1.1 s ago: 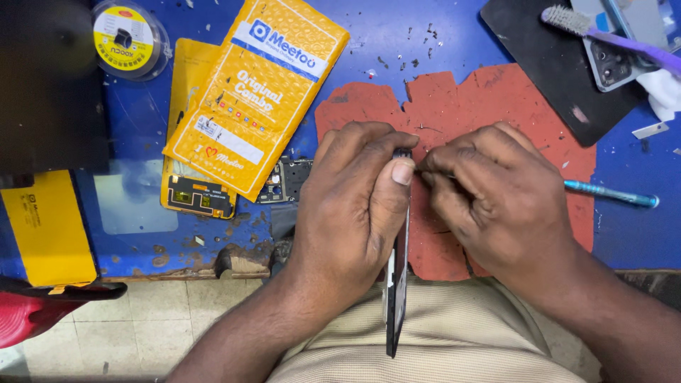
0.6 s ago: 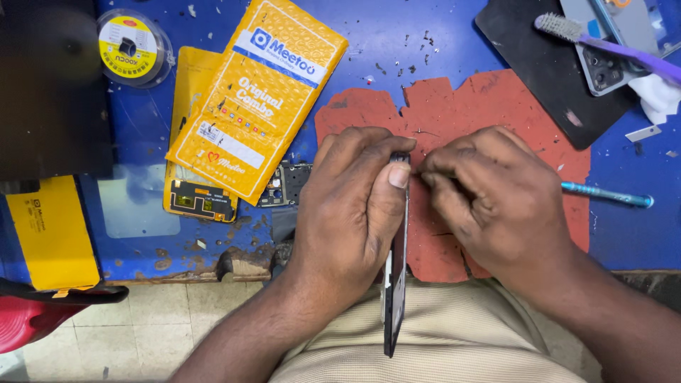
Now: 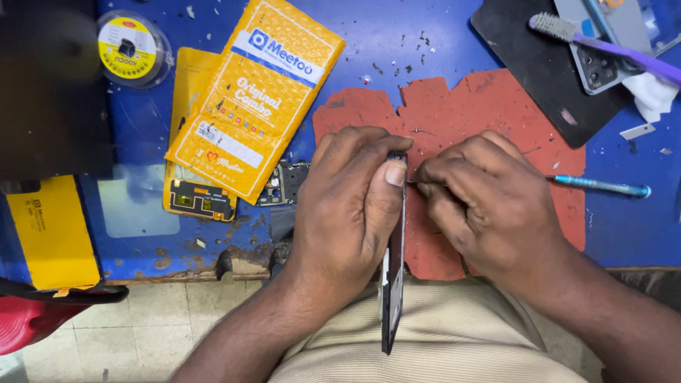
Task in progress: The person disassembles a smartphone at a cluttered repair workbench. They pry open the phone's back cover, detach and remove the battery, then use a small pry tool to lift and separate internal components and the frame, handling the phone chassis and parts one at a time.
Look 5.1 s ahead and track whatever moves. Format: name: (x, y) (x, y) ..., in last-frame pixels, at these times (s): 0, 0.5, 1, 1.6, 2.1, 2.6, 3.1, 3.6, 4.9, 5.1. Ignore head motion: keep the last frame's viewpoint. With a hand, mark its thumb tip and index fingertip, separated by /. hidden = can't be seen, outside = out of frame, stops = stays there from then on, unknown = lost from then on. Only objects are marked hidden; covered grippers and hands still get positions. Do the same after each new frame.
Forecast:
smartphone chassis frame: (394, 253) (392, 253) (393, 253) (392, 252) (392, 252) (390, 252) (372, 219) (418, 226) (433, 153) (433, 160)
thin metal scraper blade: (413, 183) (414, 170) (412, 189) (411, 183) (411, 192) (420, 182) (423, 260) (442, 233) hidden hidden
left hand: (397, 165)/(397, 151) (395, 167)/(396, 152) (394, 165)/(396, 148) (391, 167)/(396, 149) (391, 165)/(396, 148) (387, 165)/(394, 145) (312, 167)/(335, 129) (278, 259)/(359, 60) (328, 292)/(310, 61) (322, 293)/(314, 65)
right hand: (429, 187)/(428, 174) (427, 180)/(429, 165) (428, 194)/(427, 179) (429, 195)/(428, 178) (428, 203)/(429, 189) (439, 187)/(437, 176) (448, 267)/(437, 257) (469, 234)/(458, 231) (564, 129)/(570, 120) (568, 135)/(571, 127)

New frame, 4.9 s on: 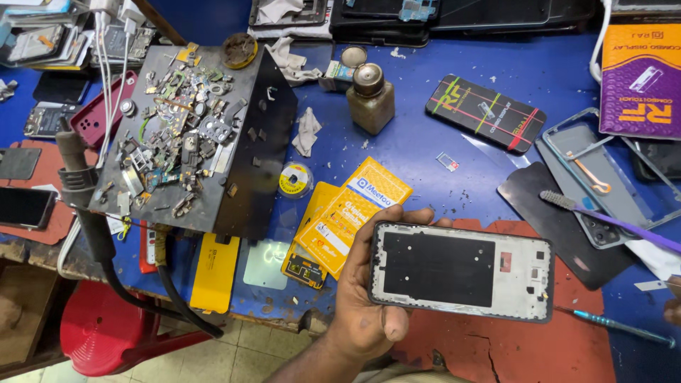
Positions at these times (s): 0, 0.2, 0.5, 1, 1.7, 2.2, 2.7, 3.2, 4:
smartphone chassis frame: (462, 271) (462, 275) (447, 278) (428, 281) (432, 314) (430, 345) (427, 343) (426, 350) (422, 349)
thin metal scraper blade: hidden hidden (631, 299) (574, 317) (579, 326) (525, 326) (419, 279) (415, 281) (413, 282)
left hand: (391, 335)/(397, 209) (387, 335)/(399, 211) (371, 332)/(379, 215) (387, 343)/(361, 231) (369, 333)/(389, 229) (366, 280)/(444, 251) (386, 270)/(451, 252) (390, 271)/(452, 264) (393, 266)/(453, 258)
right hand: (640, 286)/(646, 278) (641, 292)/(645, 285) (653, 327)/(650, 314) (591, 335)/(593, 316) (597, 343)/(598, 338) (539, 339)/(541, 318) (433, 288)/(433, 273) (427, 289)/(424, 273) (430, 291)/(423, 275)

